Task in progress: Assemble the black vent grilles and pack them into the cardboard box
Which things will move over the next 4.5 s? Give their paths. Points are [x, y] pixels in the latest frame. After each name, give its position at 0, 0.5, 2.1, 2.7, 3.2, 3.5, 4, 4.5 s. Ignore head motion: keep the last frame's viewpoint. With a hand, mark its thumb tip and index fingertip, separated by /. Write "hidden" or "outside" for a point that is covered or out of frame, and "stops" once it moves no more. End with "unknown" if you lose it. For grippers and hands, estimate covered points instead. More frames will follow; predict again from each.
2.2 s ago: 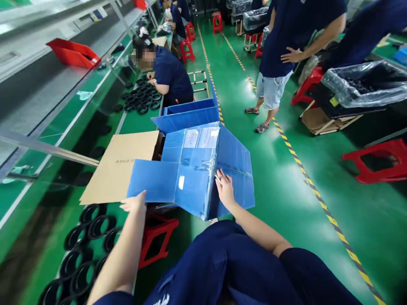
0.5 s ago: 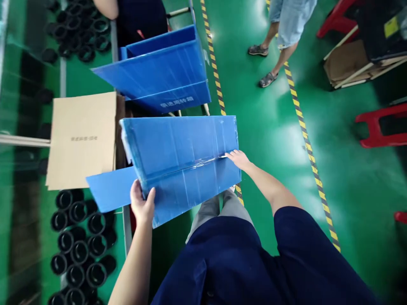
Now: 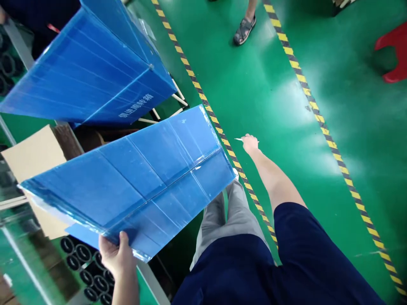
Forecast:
blue corrugated plastic box: [137, 186] [141, 182] [164, 185] [146, 214] [138, 219] [118, 224] [114, 224] [117, 221]
small metal snips: [242, 139] hidden [253, 167] [43, 229] outside [104, 299] [94, 304] [59, 294]
left hand: [127, 231]/[111, 227] [126, 227]/[108, 226] [127, 238]/[121, 236] [158, 239]/[146, 238] [163, 251]/[160, 245] [156, 249]/[149, 245] [156, 249]/[149, 244] [151, 247]/[146, 243]

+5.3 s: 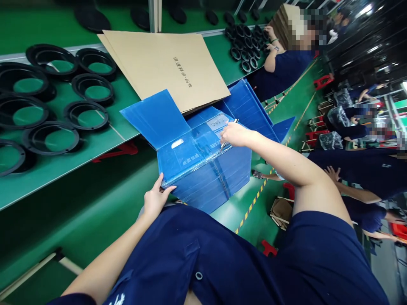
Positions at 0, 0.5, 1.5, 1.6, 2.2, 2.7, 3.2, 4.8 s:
blue corrugated plastic box: [203, 159] [203, 157] [201, 157] [201, 157] [209, 156] [205, 158] [216, 174] [217, 183]
small metal snips: [228, 135] [212, 144] [244, 120] [245, 118] [128, 120] [124, 101] [124, 101] hidden
left hand: [173, 187]/[160, 175] [173, 188]/[161, 176] [169, 187]/[157, 176] [169, 187]/[157, 176] [169, 192]/[168, 180] [165, 188]/[163, 176] [206, 166]/[207, 156] [210, 201]/[210, 201]
right hand: [230, 140]/[225, 145] [212, 148]/[208, 153] [238, 126]/[242, 129] [241, 123]/[242, 127] [117, 108]/[115, 109] [192, 116]/[187, 109] [205, 184]/[213, 176] [199, 217]/[195, 215]

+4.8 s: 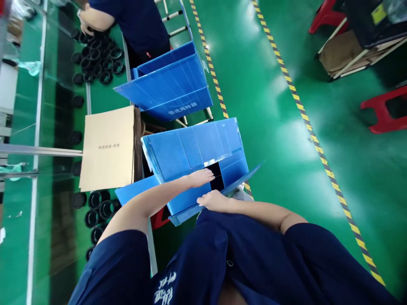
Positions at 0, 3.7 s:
blue corrugated plastic box: [194, 168] outside

